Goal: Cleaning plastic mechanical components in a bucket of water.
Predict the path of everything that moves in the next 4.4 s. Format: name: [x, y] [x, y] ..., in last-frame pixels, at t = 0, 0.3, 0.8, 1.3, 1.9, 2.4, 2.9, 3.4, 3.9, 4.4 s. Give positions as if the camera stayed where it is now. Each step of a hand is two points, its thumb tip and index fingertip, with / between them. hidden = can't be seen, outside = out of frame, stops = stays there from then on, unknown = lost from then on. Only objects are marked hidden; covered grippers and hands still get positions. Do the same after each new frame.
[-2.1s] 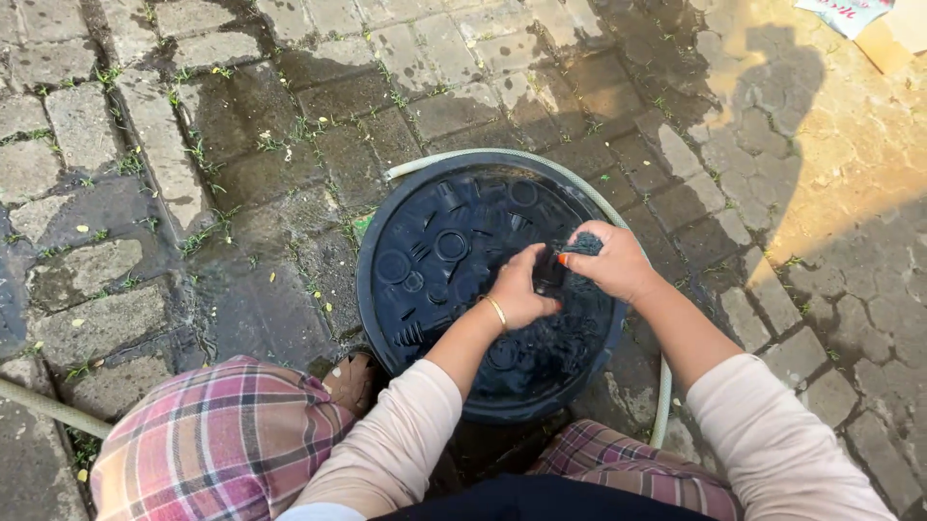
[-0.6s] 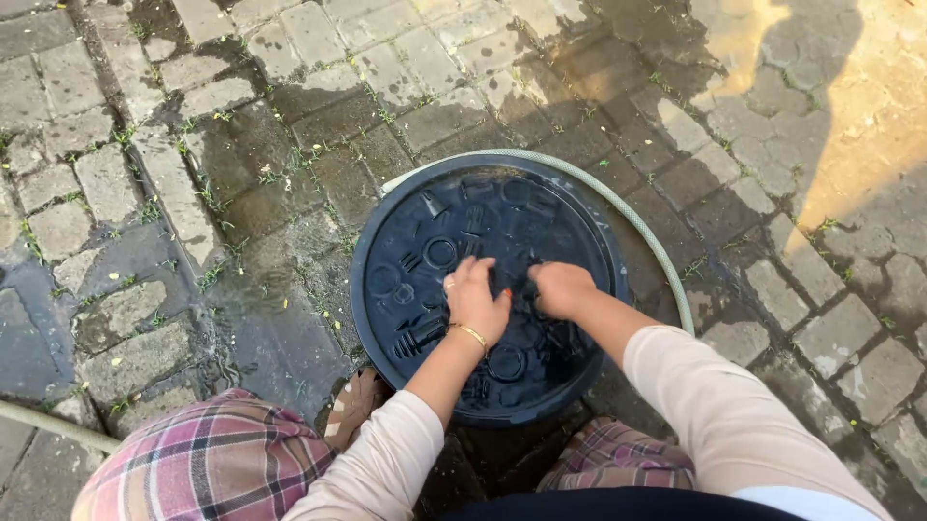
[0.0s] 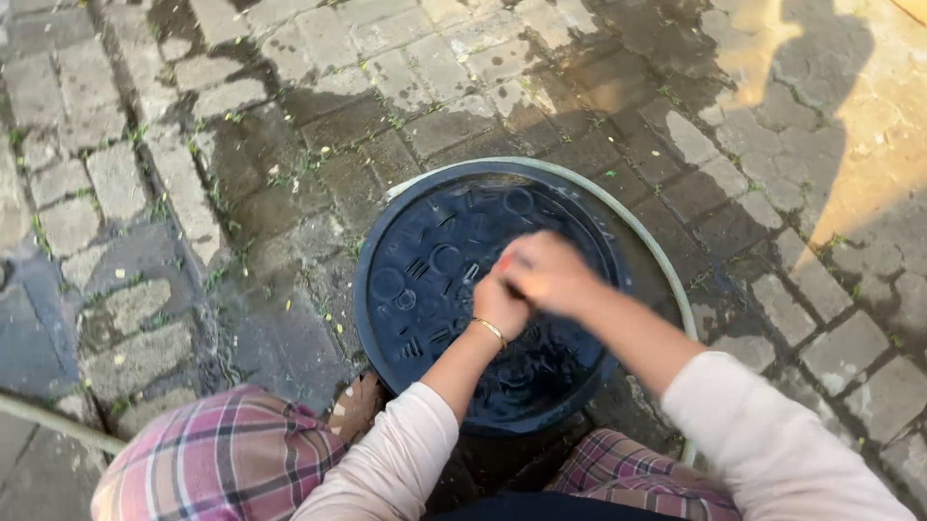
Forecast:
dark green scouring pad: [537, 280] [539, 284] [541, 291] [537, 296] hidden hidden [593, 291] [518, 280] [587, 244] [508, 275]
black plastic fitting: hidden [525, 289] [513, 294] [508, 291] [484, 252] stops
black plastic fitting: hidden hidden hidden hidden hidden hidden [541, 312] [506, 289] [499, 255] hidden
left hand: [534, 295]/[526, 271] [528, 309]/[523, 282] [518, 315]/[514, 285] [513, 318]/[510, 286] [503, 281]/[454, 232] [552, 361]/[554, 316] [542, 311]/[545, 294] [499, 279]/[512, 270] [529, 369]/[532, 327] [515, 270]/[529, 276]
right hand: [504, 271]/[505, 269] [520, 224]/[518, 242] [521, 229]/[518, 252] [507, 251]/[507, 262] [541, 334]/[539, 313] [560, 301]/[564, 275] [577, 261]/[572, 259] [509, 244]/[526, 257] [565, 236]/[567, 249] [499, 286]/[501, 265]

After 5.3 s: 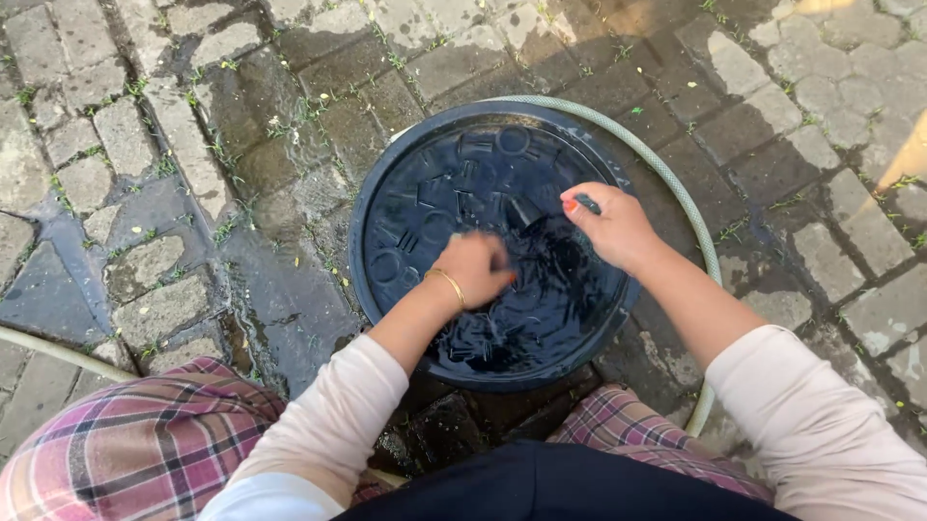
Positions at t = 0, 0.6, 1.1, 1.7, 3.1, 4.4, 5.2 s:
dark green scouring pad: [587, 205] [573, 222] [561, 239] [565, 248] [576, 214] [551, 224] hidden
black plastic fitting: hidden hidden [491, 263] [530, 265] hidden hidden hidden
left hand: [514, 273]/[499, 258] [446, 339]/[456, 307] [497, 280]/[488, 263] [510, 234]/[542, 242] [466, 233]/[479, 241] [536, 233]/[531, 198] [559, 135]/[524, 146]
right hand: [566, 209]/[567, 199] [552, 224]/[551, 219] [549, 217]/[541, 201] [541, 208]/[532, 215] [559, 231]/[560, 202] [542, 173]/[535, 178] [545, 363]/[537, 317]

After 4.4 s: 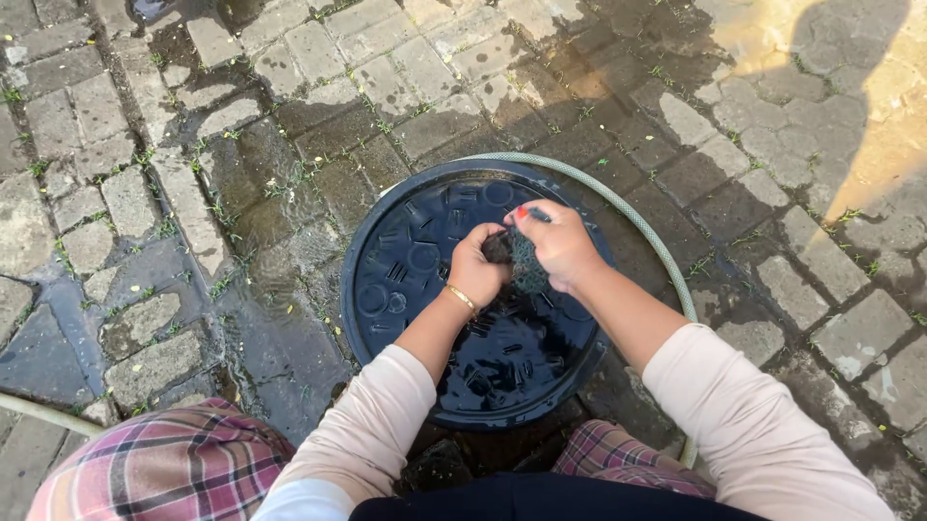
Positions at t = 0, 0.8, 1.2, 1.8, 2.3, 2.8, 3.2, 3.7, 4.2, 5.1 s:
dark green scouring pad: [527, 260] hidden hidden [560, 300] [627, 269] hidden hidden hidden [577, 298] hidden
black plastic fitting: hidden hidden hidden hidden [553, 275] [551, 288] [547, 278] [535, 240] [541, 247] hidden
left hand: [515, 270]/[509, 238] [528, 181]/[499, 192] [526, 223]/[509, 199] [523, 248]/[501, 197] [534, 244]/[543, 264] [543, 269]/[546, 271] [532, 258]/[540, 267] [529, 259]/[504, 241] [537, 269]/[547, 268] [528, 258]/[545, 271]
right hand: [515, 215]/[510, 219] [531, 395]/[522, 350] [550, 323]/[546, 293] [542, 316]/[541, 290] [594, 262]/[599, 246] [592, 246]/[575, 274] [581, 246]/[563, 268] [508, 341]/[537, 313] [553, 294]/[559, 278] [569, 216]/[571, 246]

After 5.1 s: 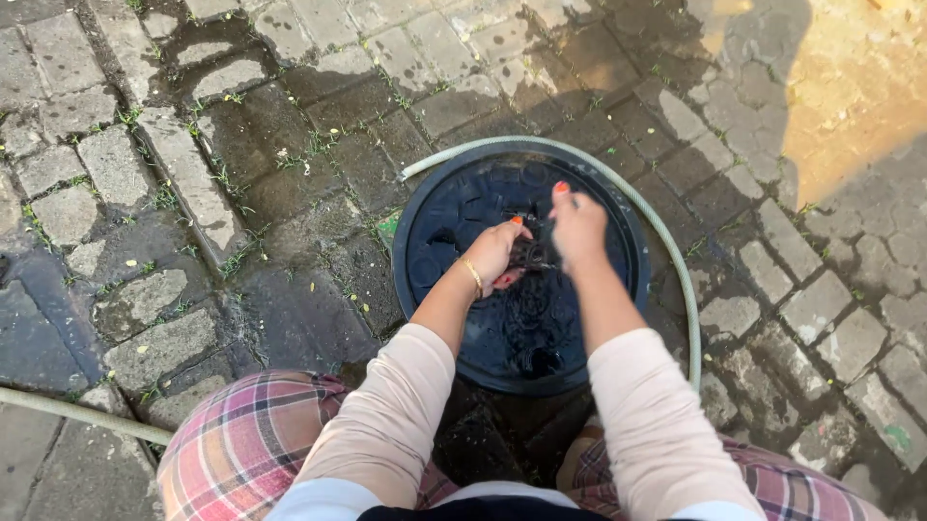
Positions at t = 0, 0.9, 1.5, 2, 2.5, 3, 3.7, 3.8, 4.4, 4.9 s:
dark green scouring pad: hidden [567, 257] [557, 251] [564, 297] [570, 281] [576, 264] [568, 251] [570, 243] hidden hidden
black plastic fitting: hidden [537, 261] [526, 261] [489, 236] hidden hidden hidden hidden hidden hidden
black plastic fitting: hidden hidden hidden hidden hidden [546, 275] [552, 284] [551, 282] [482, 212] [505, 200]
left hand: [512, 225]/[527, 240] [532, 229]/[544, 248] [519, 244]/[528, 252] [482, 217]/[484, 222] [503, 220]/[492, 217] [550, 296]/[540, 259] [546, 306]/[540, 268] [544, 307]/[545, 280] [497, 227]/[474, 209] [486, 264]/[484, 262]
right hand: [558, 186]/[556, 215] [545, 271]/[545, 250] [573, 209]/[559, 232] [548, 310]/[553, 297] [497, 308]/[499, 301] [551, 272]/[558, 261] [551, 228]/[555, 249] [551, 227]/[555, 250] [460, 346]/[486, 303] [553, 260]/[555, 276]

